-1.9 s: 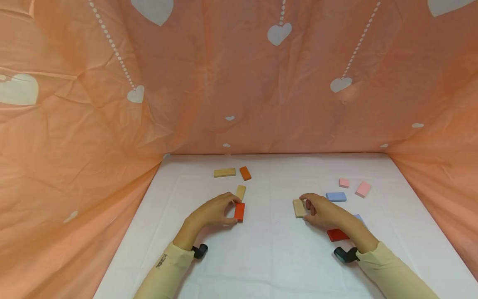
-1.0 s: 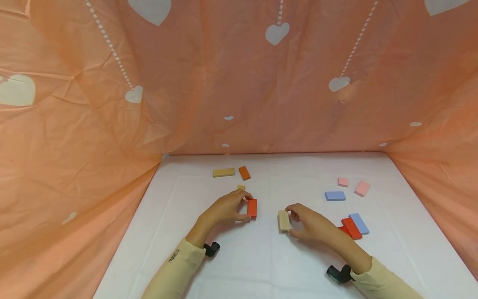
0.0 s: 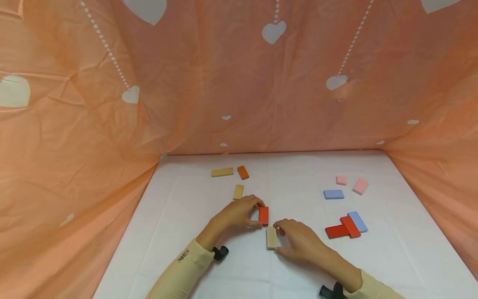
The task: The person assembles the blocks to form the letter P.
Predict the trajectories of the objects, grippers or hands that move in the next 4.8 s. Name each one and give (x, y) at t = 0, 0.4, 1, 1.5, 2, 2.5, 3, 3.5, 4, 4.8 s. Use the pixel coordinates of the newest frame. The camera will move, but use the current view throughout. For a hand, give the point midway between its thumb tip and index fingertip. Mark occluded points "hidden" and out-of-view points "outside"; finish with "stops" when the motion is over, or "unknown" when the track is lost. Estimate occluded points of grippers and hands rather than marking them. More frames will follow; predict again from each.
left hand: (259, 218) (261, 219) (260, 219) (261, 221) (262, 221) (262, 222) (258, 213) (243, 197) (237, 193) (234, 192)

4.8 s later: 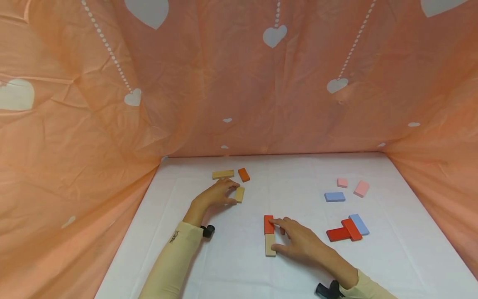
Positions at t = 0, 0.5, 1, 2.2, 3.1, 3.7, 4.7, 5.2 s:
short yellowish wooden block: (239, 194) (241, 196) (252, 199) (267, 205) (268, 207) stops
left hand: (235, 195) (237, 197) (247, 201) (262, 208) (263, 209) (263, 208) (248, 188) (242, 177)

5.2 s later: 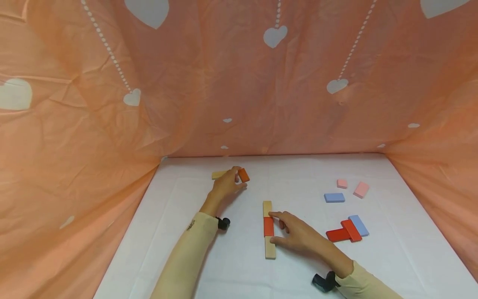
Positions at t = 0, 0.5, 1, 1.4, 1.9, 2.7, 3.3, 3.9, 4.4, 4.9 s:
orange rectangular block: (243, 175) (243, 175) (243, 174) (245, 176) (253, 181) (264, 193) stops
left hand: (241, 177) (240, 177) (239, 177) (240, 178) (248, 183) (259, 195) (260, 197) (261, 197) (262, 196) (254, 182)

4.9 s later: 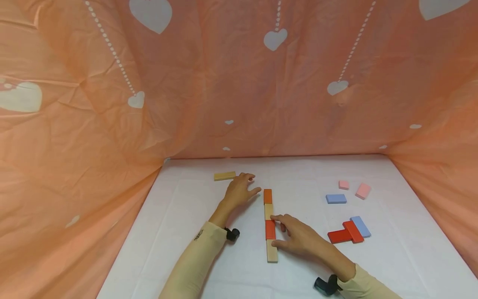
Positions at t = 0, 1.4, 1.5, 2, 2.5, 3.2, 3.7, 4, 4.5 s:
long yellowish wooden block: (225, 176) (225, 176) (225, 176) (227, 174) (227, 174) (228, 174) (229, 175) (231, 175) (238, 176)
left hand: (255, 183) (222, 176) (222, 176) (223, 175) (224, 175) (224, 176) (225, 176) (227, 176) (235, 177)

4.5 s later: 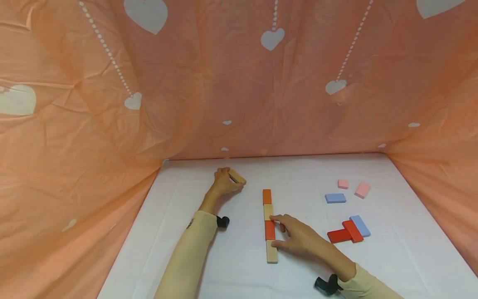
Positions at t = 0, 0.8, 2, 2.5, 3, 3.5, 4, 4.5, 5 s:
long yellowish wooden block: (237, 177) (256, 177) (265, 180) stops
left hand: (234, 178) (254, 177) (262, 180) (262, 179) (262, 179) (259, 182) (259, 194) (262, 206) (266, 211)
right hand: (268, 232) (268, 233) (268, 232) (268, 232) (268, 232) (268, 231) (281, 223) (301, 209) (319, 201)

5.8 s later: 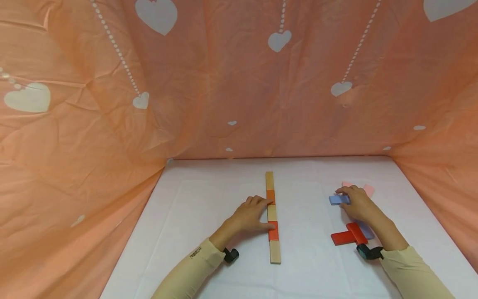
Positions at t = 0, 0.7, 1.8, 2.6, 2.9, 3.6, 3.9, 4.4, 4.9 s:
light blue rectangular block: (339, 199) (326, 192) (293, 180) (286, 177) (284, 175) stops
right hand: (336, 200) (324, 193) (291, 181) (284, 178) (282, 176) (279, 175) (279, 175) (279, 174) (282, 173)

